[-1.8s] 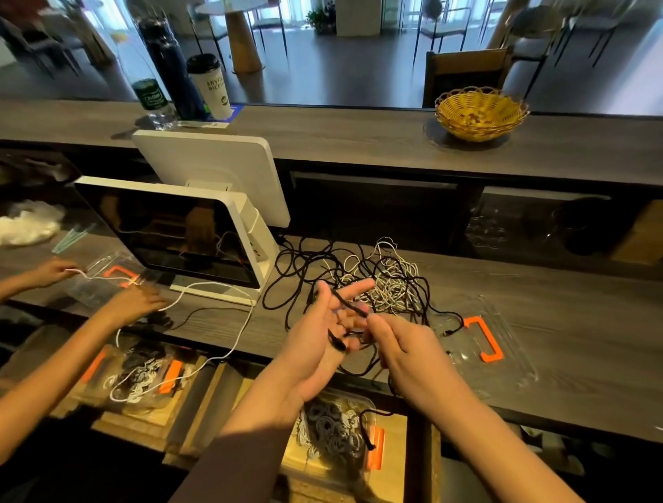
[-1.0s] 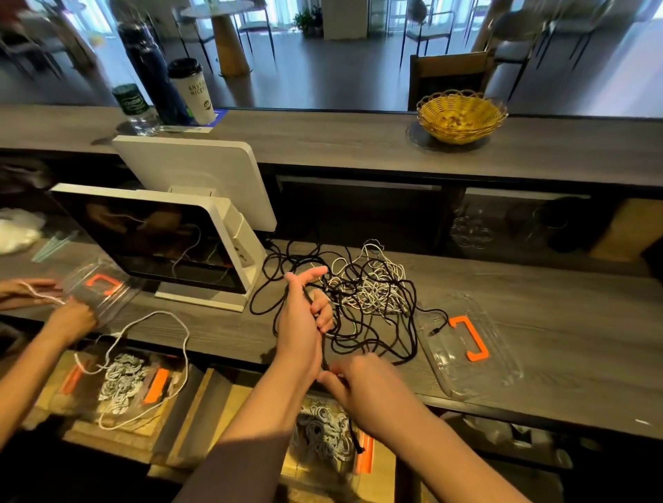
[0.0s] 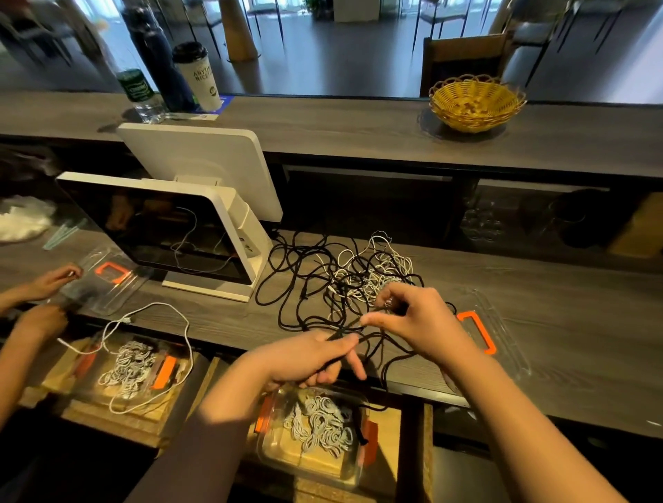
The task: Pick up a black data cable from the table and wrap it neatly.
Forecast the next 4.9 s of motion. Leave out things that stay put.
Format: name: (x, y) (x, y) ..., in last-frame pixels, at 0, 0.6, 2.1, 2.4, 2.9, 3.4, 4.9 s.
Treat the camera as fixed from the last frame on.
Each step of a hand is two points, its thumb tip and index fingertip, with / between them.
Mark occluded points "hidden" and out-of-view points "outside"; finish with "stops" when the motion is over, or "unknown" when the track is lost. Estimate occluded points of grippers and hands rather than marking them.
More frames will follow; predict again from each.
black data cable: (347, 327) (318, 278) (330, 293) (317, 301) (314, 296) (338, 310) (310, 350)
left hand: (359, 330)/(367, 369) (285, 245)/(320, 236) (326, 270)/(330, 307) (293, 253)/(321, 278) (292, 252)/(326, 269) (329, 257)/(351, 285) (302, 272)/(337, 292)
right hand: (361, 321)/(379, 315) (351, 299)/(354, 316) (353, 288)/(349, 283) (388, 281)/(387, 291) (399, 255)/(404, 279) (426, 288)/(433, 259) (312, 360)/(311, 356)

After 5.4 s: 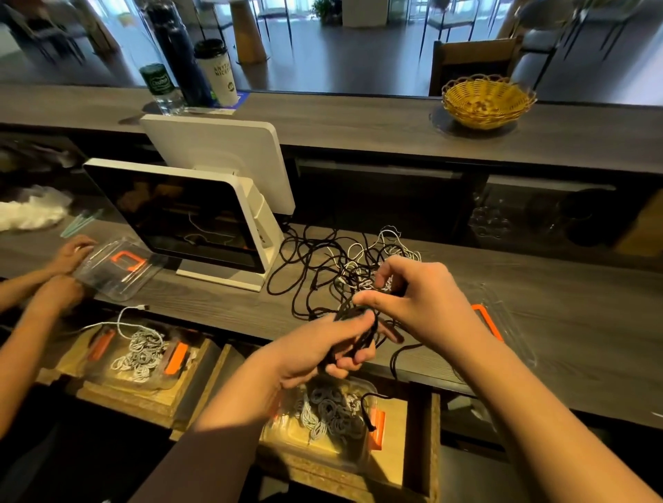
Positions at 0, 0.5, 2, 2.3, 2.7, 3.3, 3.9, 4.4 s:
black data cable: (355, 327) (340, 302) (370, 312) (370, 291) (353, 266) (398, 306) (381, 257) (401, 263)
left hand: (379, 304)/(384, 343) (323, 268)/(358, 260) (364, 268)/(356, 305) (362, 246)/(358, 285) (326, 228)/(340, 264) (387, 262)/(388, 298) (364, 248)/(380, 287) (394, 263)/(399, 281)
right hand: (356, 294)/(377, 290) (369, 297)/(365, 333) (391, 290)/(390, 317) (424, 260)/(422, 292) (364, 318)/(348, 291) (397, 271)/(389, 264) (394, 291)/(387, 292) (410, 281)/(407, 276)

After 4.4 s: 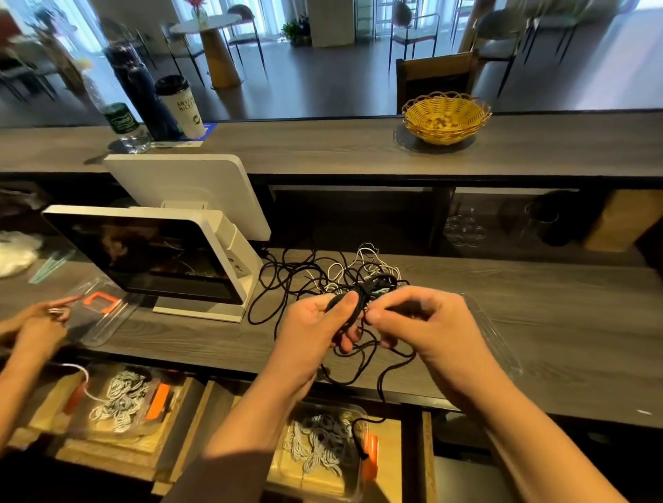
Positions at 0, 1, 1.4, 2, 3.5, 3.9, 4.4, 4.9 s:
black data cable: (363, 297) (366, 327) (368, 333) (366, 319) (350, 346) (356, 343) (351, 342) (352, 347)
left hand: (357, 296)/(366, 313) (365, 327)/(374, 321) (356, 319)/(360, 292) (348, 317)/(351, 303) (344, 352)/(344, 344) (347, 345)/(346, 334) (342, 344)/(340, 330) (343, 338)/(343, 340)
right hand: (370, 318)/(367, 312) (367, 297)/(368, 312) (364, 315)/(355, 332) (351, 335)/(355, 308) (355, 341)/(350, 338) (363, 331)/(348, 334) (363, 325)/(347, 333) (357, 323)/(356, 334)

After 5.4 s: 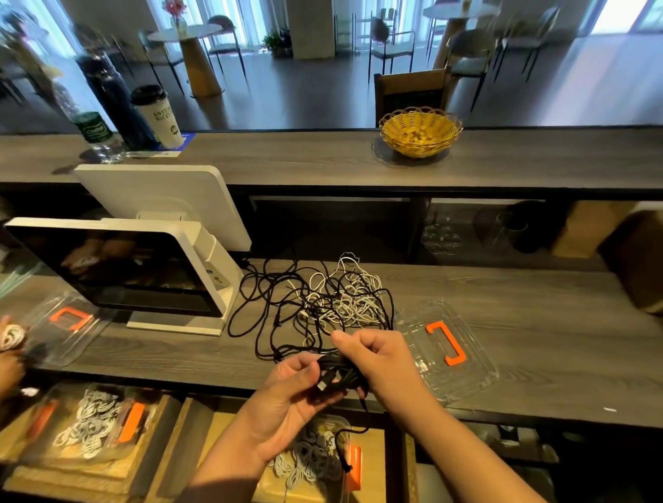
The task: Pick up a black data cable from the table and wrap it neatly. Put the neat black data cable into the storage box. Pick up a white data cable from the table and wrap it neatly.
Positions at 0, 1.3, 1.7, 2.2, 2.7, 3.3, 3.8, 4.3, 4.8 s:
black data cable: (340, 373) (342, 374) (331, 364) (306, 415) (295, 466) stops
white data cable: hidden hidden hidden hidden hidden hidden (355, 311) (350, 255) (347, 194)
left hand: (328, 385)/(333, 367) (335, 376)/(336, 405) (321, 360)/(326, 387) (293, 412)/(292, 408) (268, 414)/(275, 407) (352, 304)/(358, 298) (352, 314)/(348, 312) (346, 252)/(339, 270) (325, 215)/(321, 225)
right hand: (333, 336)/(341, 367) (333, 390)/(338, 380) (331, 363)/(326, 360) (306, 416)/(311, 412) (327, 402)/(333, 395) (366, 321)/(366, 318) (360, 328)/(359, 322) (358, 256)/(359, 261) (370, 201)/(366, 206)

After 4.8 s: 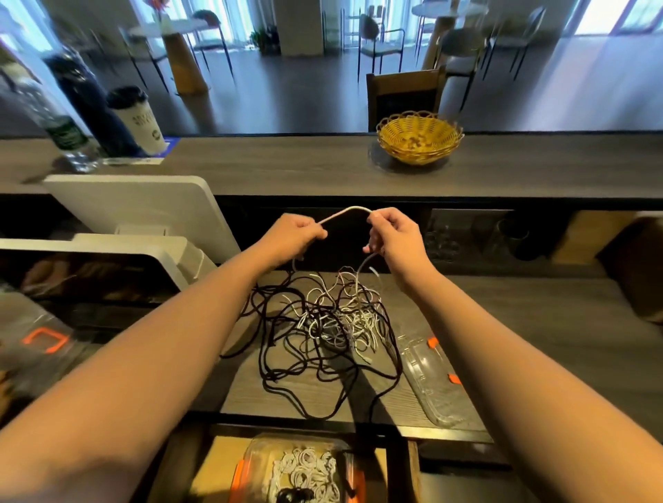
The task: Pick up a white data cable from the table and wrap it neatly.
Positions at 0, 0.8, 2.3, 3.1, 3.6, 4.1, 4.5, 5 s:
white data cable: (347, 209) (345, 201) (324, 376) (337, 399) (328, 409) (347, 385) (347, 388) (336, 392)
left hand: (323, 232)/(319, 244) (324, 188)/(328, 205) (320, 371)/(317, 403) (298, 396)/(303, 432) (316, 402)/(331, 421) (334, 398)/(342, 396) (324, 385)/(323, 425) (321, 368)/(318, 391)
right hand: (372, 217)/(367, 223) (341, 220)/(334, 235) (317, 378)/(310, 393) (360, 394)/(361, 406) (320, 415)/(310, 419) (345, 389)/(339, 413) (366, 377)/(348, 396) (357, 395)/(346, 410)

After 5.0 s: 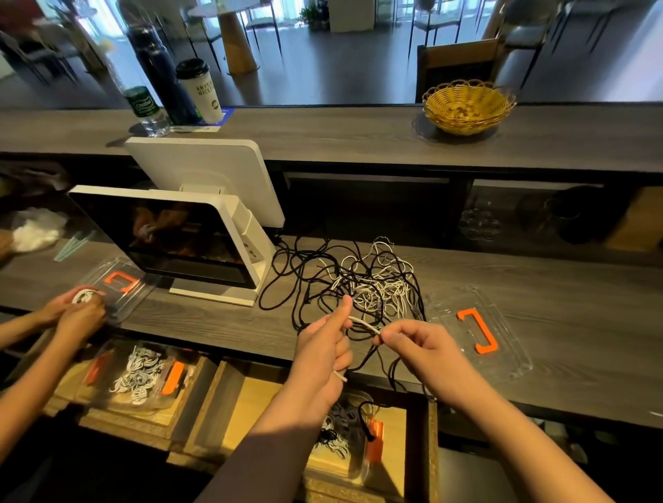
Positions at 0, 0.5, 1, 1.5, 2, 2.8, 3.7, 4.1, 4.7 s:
white data cable: (365, 326) (356, 331) (354, 345) (359, 353) (348, 347) (302, 321) (313, 341) (336, 331) (312, 304)
left hand: (353, 303)/(349, 324) (331, 276)/(345, 307) (352, 287)/(369, 325) (382, 344)/(381, 380) (348, 320)/(376, 346) (285, 264)/(319, 256) (336, 295)/(374, 320) (361, 339)/(365, 353) (291, 258)/(325, 249)
right hand: (383, 330)/(372, 341) (366, 350)/(365, 370) (323, 367)/(321, 378) (354, 341)/(388, 346) (392, 346)/(393, 359) (301, 373)/(291, 359) (314, 327)/(321, 328) (343, 313)/(364, 321) (345, 325)/(346, 345)

